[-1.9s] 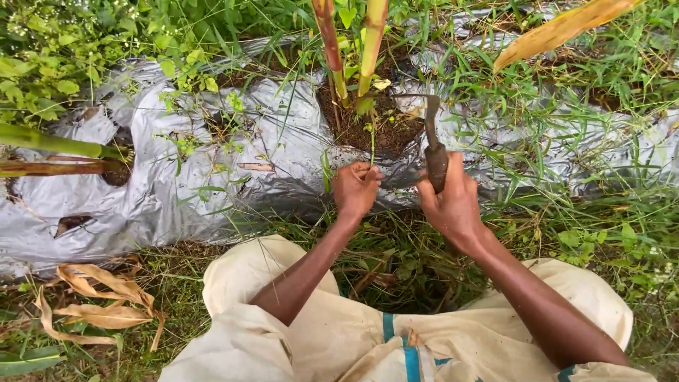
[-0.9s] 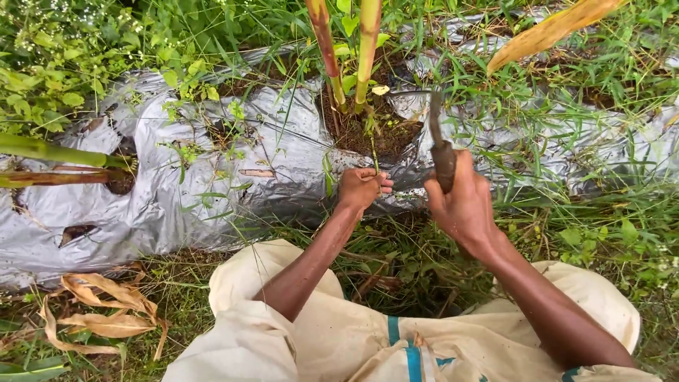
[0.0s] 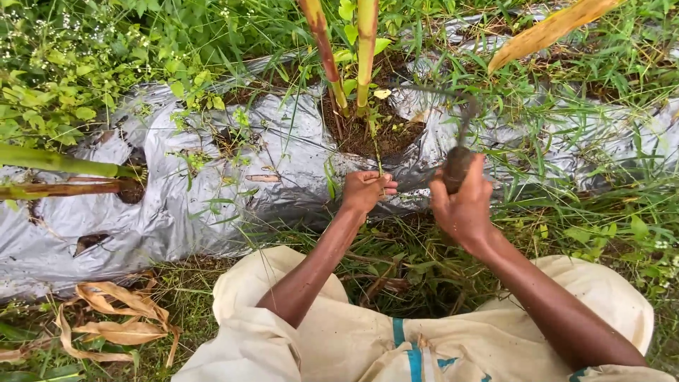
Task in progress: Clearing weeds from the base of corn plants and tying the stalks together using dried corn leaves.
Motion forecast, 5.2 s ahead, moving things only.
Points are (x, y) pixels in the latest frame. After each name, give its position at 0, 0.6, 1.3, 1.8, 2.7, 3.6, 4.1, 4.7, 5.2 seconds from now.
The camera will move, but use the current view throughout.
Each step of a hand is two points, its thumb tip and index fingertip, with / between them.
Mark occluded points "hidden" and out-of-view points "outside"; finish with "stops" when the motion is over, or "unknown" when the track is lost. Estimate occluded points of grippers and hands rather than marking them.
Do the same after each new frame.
wooden-handled sickle: (459, 156) (413, 156) (452, 148) (437, 153) (417, 158) (424, 154) (440, 153) (490, 137) (494, 142)
right hand: (434, 183)/(445, 169) (410, 193)/(425, 171) (437, 181)/(447, 163) (430, 181)/(439, 172) (425, 194)/(432, 182) (415, 200)/(427, 195) (438, 194)/(445, 182) (454, 169)/(467, 154) (454, 174)/(466, 162)

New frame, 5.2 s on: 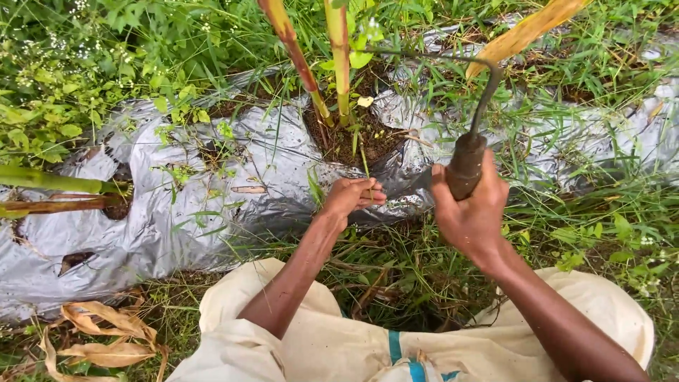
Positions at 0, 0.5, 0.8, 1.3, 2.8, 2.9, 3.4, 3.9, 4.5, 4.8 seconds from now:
wooden-handled sickle: (470, 145) (459, 133) (459, 138) (460, 139) (420, 145) (417, 148) (393, 161) (414, 145) (442, 132) (436, 168)
thin green weed stem: (365, 166) (384, 190) (369, 228) hidden hidden hidden hidden hidden hidden hidden
left hand: (373, 180)/(381, 186) (383, 210)/(385, 223) (384, 255)/(372, 252) (366, 143)/(365, 118) (353, 153)/(354, 161) (353, 151)/(351, 160) (358, 165)/(362, 154) (359, 165)/(370, 153) (404, 247)/(405, 237) (318, 145)/(317, 140)
right hand: (434, 179)/(444, 166) (435, 168)/(447, 166) (442, 169)/(448, 172) (440, 168)/(445, 175) (408, 184)/(415, 174) (410, 184)/(418, 173) (398, 199)/(410, 185) (409, 184)/(418, 178) (433, 162)/(439, 165) (429, 195)/(431, 197)

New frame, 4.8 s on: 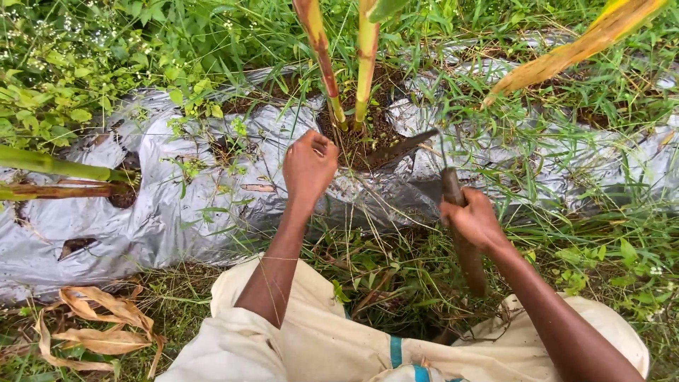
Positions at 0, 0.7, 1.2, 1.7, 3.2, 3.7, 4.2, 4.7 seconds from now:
wooden-handled sickle: (450, 183) (414, 200) (411, 205) stops
left hand: (333, 150)/(332, 145) (333, 122)/(337, 113) (329, 108)/(321, 96) (317, 125)/(326, 121) (348, 145)/(348, 145) stops
right hand: (439, 208)/(442, 211) (429, 204)/(425, 192) (380, 123)/(374, 119) (376, 124)/(373, 125) (394, 108)/(394, 112) (393, 146)/(403, 156) (370, 123)/(372, 114) (380, 97)/(377, 98)

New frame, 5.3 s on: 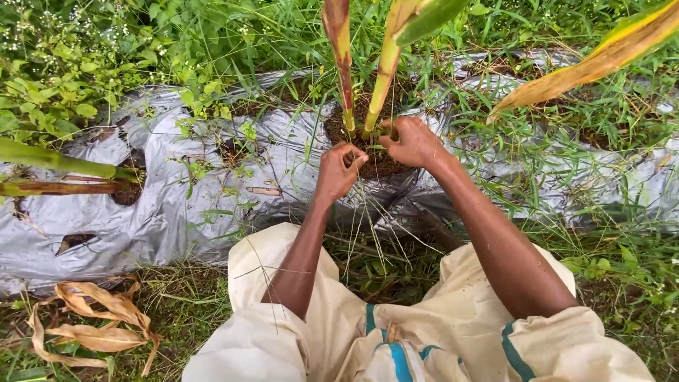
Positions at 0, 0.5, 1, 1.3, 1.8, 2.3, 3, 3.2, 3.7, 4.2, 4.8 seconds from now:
left hand: (365, 157)/(363, 158) (360, 156)/(360, 155) (359, 157)/(363, 153) (362, 160)/(366, 156) (358, 154)/(362, 150) (356, 152)/(360, 148) (360, 168)/(364, 165) (377, 206)/(385, 202) (378, 193)/(391, 171) (394, 176)/(395, 171) (359, 255)/(357, 251)
right hand: (383, 142)/(382, 132) (384, 140)/(384, 142) (421, 133)/(419, 130) (411, 136)/(404, 136) (401, 149)/(411, 145) (398, 152)/(408, 158) (405, 176)/(420, 183) (408, 232)/(417, 237) (393, 259)/(412, 255) (421, 193)/(422, 187) (409, 193)/(411, 187)

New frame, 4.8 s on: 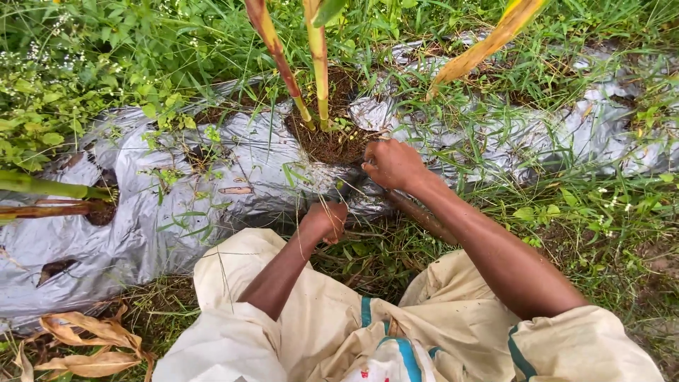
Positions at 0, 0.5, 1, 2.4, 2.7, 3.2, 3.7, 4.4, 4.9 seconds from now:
long yellowed corn leaf: (492, 46) (492, 46) (492, 46) (464, 116) (445, 127) (329, 166) (282, 167) (266, 162) (262, 166)
left hand: (336, 243)/(334, 240) (327, 228)/(336, 215) (296, 123)/(286, 108) (309, 96)/(263, 50) (295, 91)/(264, 52) (306, 90)/(260, 62) (343, 74)/(322, 70) (341, 76)/(344, 85) (342, 77)/(346, 86)
right hand: (368, 173)/(369, 168) (345, 150)/(342, 143) (340, 35)/outside (334, 57)/(334, 41) (339, 65)/(336, 55) (343, 75)/(330, 77) (344, 78)/(334, 71) (326, 87)/(319, 79) (332, 96)/(323, 94)

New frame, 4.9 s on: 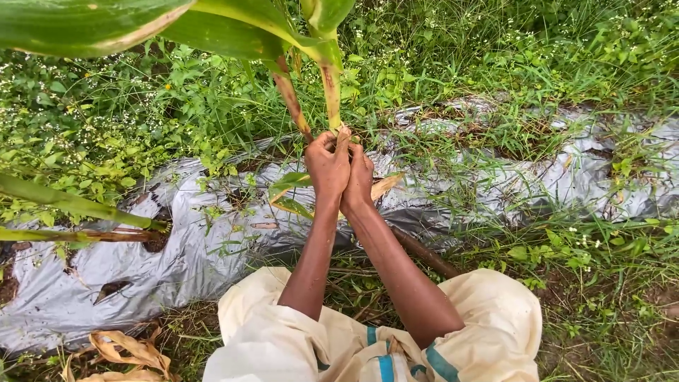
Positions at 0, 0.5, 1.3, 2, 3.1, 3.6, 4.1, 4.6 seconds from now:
long yellowed corn leaf: (289, 202) (290, 196) (295, 197) (296, 199) (348, 238) (348, 241) (349, 260) (358, 294)
left hand: (349, 135)/(352, 142) (347, 134)/(352, 143) (340, 139)/(357, 149) (344, 146)/(359, 143) (334, 140)/(329, 134) (331, 155)/(331, 148) (340, 204)/(343, 201) (348, 241)/(351, 245)
right hand: (343, 148)/(337, 147) (348, 150)/(339, 153) (358, 161)/(345, 169) (359, 173)/(349, 189) (327, 138)/(331, 141) (337, 150)/(336, 156) (348, 201)/(347, 205) (347, 228)/(368, 234)

